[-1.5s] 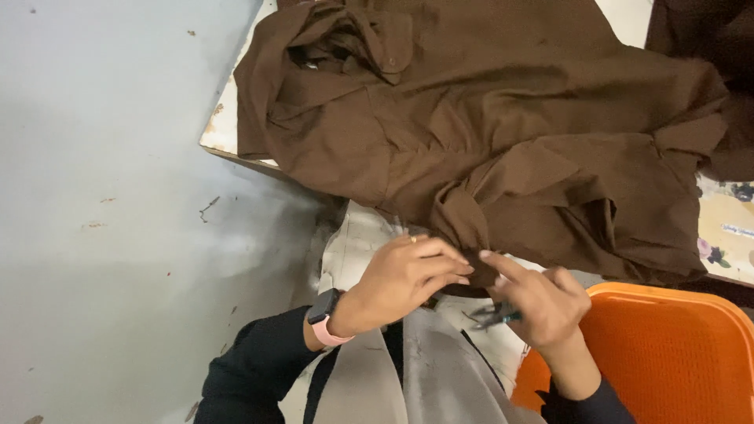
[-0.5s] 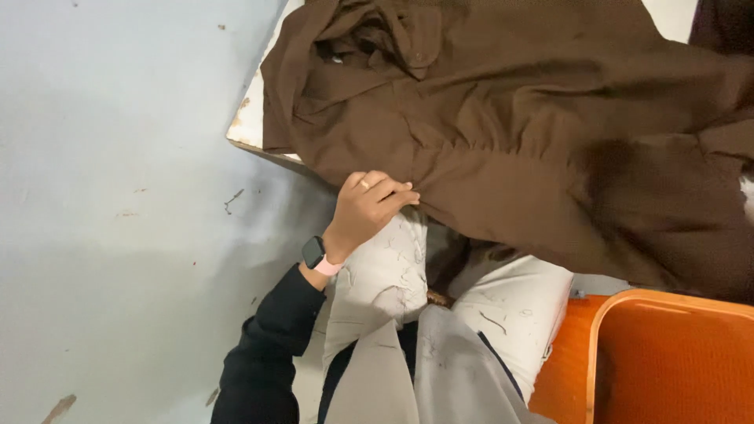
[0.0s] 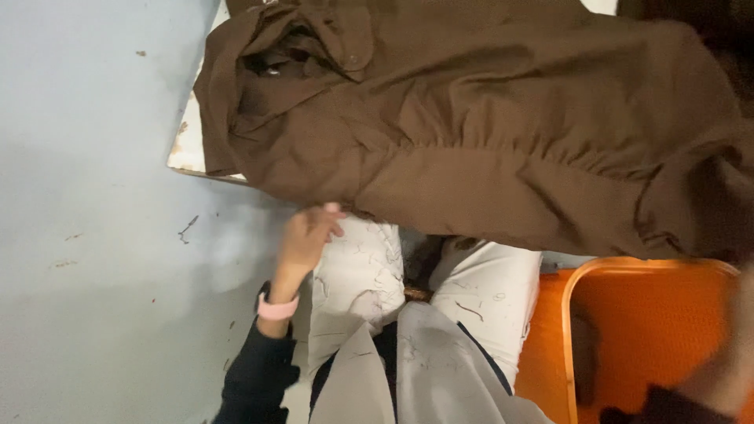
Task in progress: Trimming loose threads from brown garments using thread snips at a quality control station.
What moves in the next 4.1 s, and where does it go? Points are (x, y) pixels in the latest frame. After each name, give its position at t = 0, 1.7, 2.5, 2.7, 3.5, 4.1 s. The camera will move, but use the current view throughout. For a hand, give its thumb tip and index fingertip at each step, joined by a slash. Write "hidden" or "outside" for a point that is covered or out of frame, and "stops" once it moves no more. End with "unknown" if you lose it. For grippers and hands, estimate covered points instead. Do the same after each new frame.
brown garment with white flower embroidery: (477, 127) (478, 118) (446, 132) (446, 132) (438, 145) (433, 146)
teal and black thread snips: hidden hidden (635, 158) (616, 214) (433, 251) (431, 252)
left hand: (327, 198)/(332, 231) (368, 197)/(361, 144) (420, 266)/(435, 262) (401, 228)/(411, 217) (396, 254)/(403, 256) (400, 252)/(411, 252)
right hand: (729, 274)/(729, 259) (733, 61)/outside (613, 156)/(637, 141) (633, 194)/(639, 193) (433, 253)/(433, 244) (438, 250)/(437, 247)

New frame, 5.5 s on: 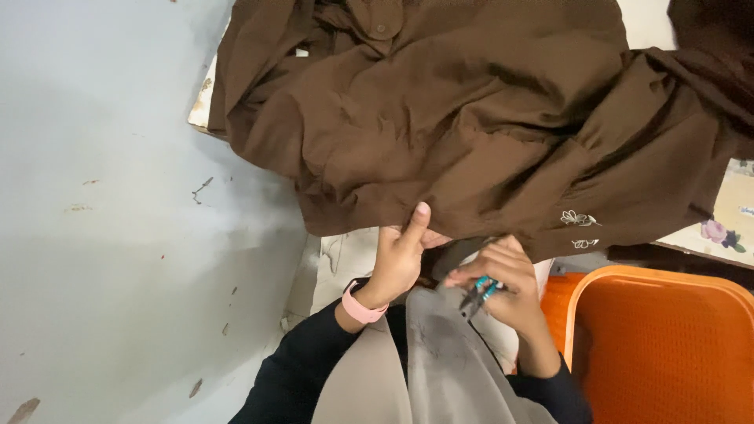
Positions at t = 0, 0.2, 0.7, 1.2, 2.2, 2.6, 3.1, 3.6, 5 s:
brown garment with white flower embroidery: (465, 124) (467, 122) (466, 124) (465, 124) (472, 121) (474, 122) (470, 122) (471, 119) (472, 99)
teal and black thread snips: (481, 293) (508, 255) (490, 243) (480, 241) (530, 251) (528, 246) (525, 241) (540, 244) (564, 166)
left hand: (422, 202)/(439, 201) (422, 199)/(437, 193) (426, 200)/(438, 193) (430, 205)/(439, 198) (481, 239)/(478, 221) (481, 241)/(481, 224) (479, 234)/(480, 221) (466, 225)/(472, 211) (435, 142)/(403, 129)
right hand: (443, 276)/(447, 277) (483, 256)/(498, 242) (482, 242)/(489, 236) (480, 243)/(489, 235) (514, 255)/(542, 242) (509, 242)/(524, 237) (504, 238)/(522, 231) (522, 244)/(545, 236) (556, 154)/(566, 149)

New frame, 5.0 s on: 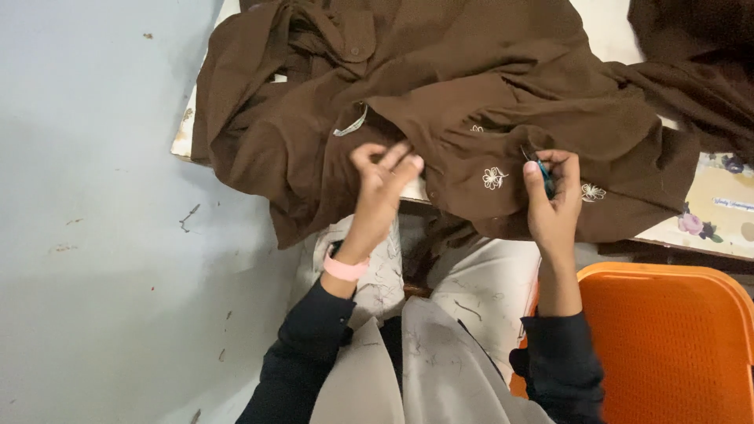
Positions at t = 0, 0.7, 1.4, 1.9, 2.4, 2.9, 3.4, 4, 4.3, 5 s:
brown garment with white flower embroidery: (448, 115) (444, 121) (434, 124) (435, 130) (435, 131) (433, 131) (438, 129) (439, 125) (441, 125) (443, 129)
teal and black thread snips: (542, 174) (517, 184) (501, 199) (489, 211) (448, 213) (463, 214) (493, 223) (488, 216) (493, 242) (499, 255)
left hand: (416, 159)/(384, 147) (397, 181)/(391, 156) (410, 187)/(406, 185) (430, 210)/(431, 215) (416, 217)/(420, 218) (419, 220)/(423, 223) (437, 192)/(417, 178) (447, 203)/(428, 191) (445, 212)/(454, 193) (453, 232)/(448, 193)
right hand: (533, 163)/(543, 157) (496, 181)/(514, 169) (435, 191)/(445, 187) (465, 212)/(490, 196) (458, 219)/(462, 210) (455, 216)/(465, 205) (475, 224)/(489, 210) (473, 211)/(485, 208) (449, 247)/(480, 210) (486, 254)/(498, 243)

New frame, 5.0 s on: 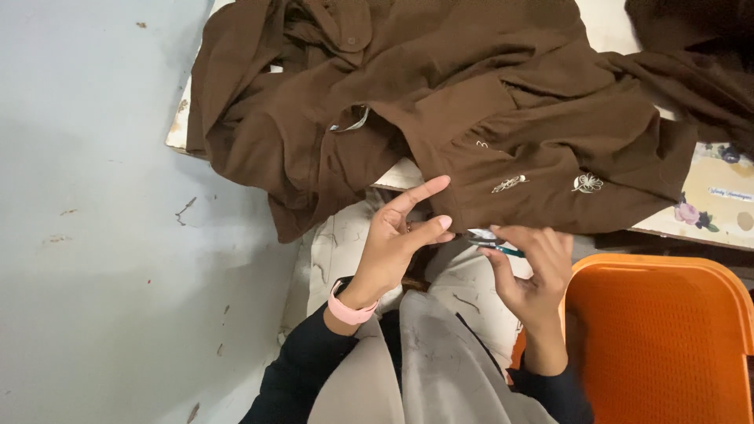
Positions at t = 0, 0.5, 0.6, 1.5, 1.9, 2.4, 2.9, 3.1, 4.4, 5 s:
teal and black thread snips: (495, 244) (496, 244) (496, 241) (491, 271) (482, 253) (531, 253) (536, 248) (521, 232) (541, 235) (509, 228)
left hand: (448, 220)/(444, 182) (451, 224)/(445, 182) (453, 224)/(445, 184) (439, 220)/(441, 177) (427, 236)/(441, 181) (459, 227)/(464, 220) (443, 212)/(461, 205) (451, 216)/(468, 210) (471, 229)/(479, 215) (453, 213)/(461, 193)
right hand: (482, 243)/(494, 232) (478, 242)/(491, 234) (480, 235)/(489, 231) (467, 245)/(479, 233) (465, 226)/(469, 223) (496, 226)/(503, 217) (513, 250)/(531, 233) (502, 235)/(521, 219) (502, 212)/(500, 216) (491, 228)/(513, 217)

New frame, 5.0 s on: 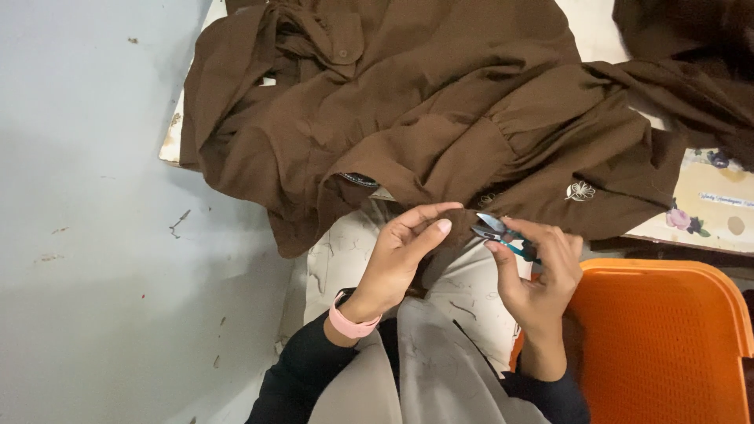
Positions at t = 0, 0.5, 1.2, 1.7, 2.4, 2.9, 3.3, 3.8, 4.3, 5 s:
teal and black thread snips: (504, 237) (503, 262) (502, 244) (492, 246) (524, 256) (486, 287) (511, 252) (521, 306) (517, 257) (561, 272)
left hand: (449, 223)/(456, 202) (467, 234)/(467, 213) (454, 224)/(460, 204) (459, 225)/(462, 201) (459, 228)/(459, 208) (455, 220)/(457, 212) (439, 208)/(437, 205) (443, 216)/(444, 216) (464, 241)/(464, 242) (484, 239)/(490, 225)
right hand: (487, 237)/(508, 226) (470, 241)/(484, 227) (491, 245)/(506, 230) (489, 246)/(495, 236) (498, 256)/(522, 235) (473, 249)/(472, 254) (487, 249)/(513, 229) (497, 275)/(493, 292) (501, 248)/(516, 255) (544, 261)/(540, 250)

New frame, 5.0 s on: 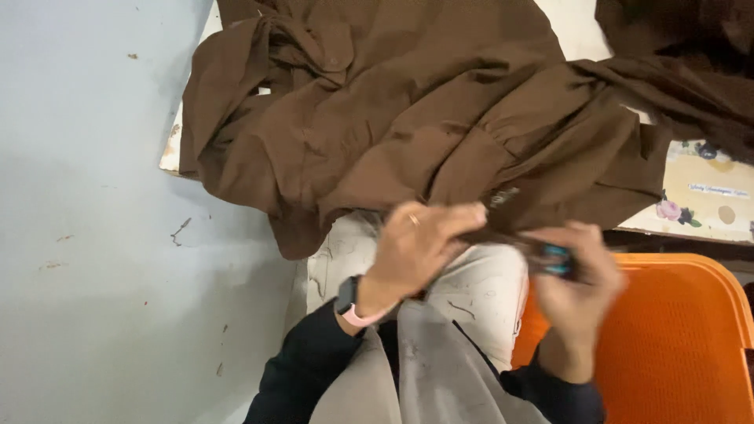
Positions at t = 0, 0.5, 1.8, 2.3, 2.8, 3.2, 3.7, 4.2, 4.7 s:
brown garment with white flower embroidery: (426, 127) (434, 126) (515, 72) (471, 25) (460, 88) (445, 109) (452, 116) (450, 126) (441, 140)
teal and black thread snips: (551, 259) (681, 152) outside (641, 92) (527, 158) (453, 201) (530, 137) (528, 121) (526, 130)
left hand: (475, 229)/(480, 215) (270, 163)/(268, 187) outside (396, 20)/outside (349, 146)/(347, 116) (359, 184)/(338, 146) (357, 160)/(359, 134) (362, 171)/(352, 139) (374, 307)/(384, 280)
right hand: (535, 249)/(530, 238) (678, 139)/(695, 110) outside unknown

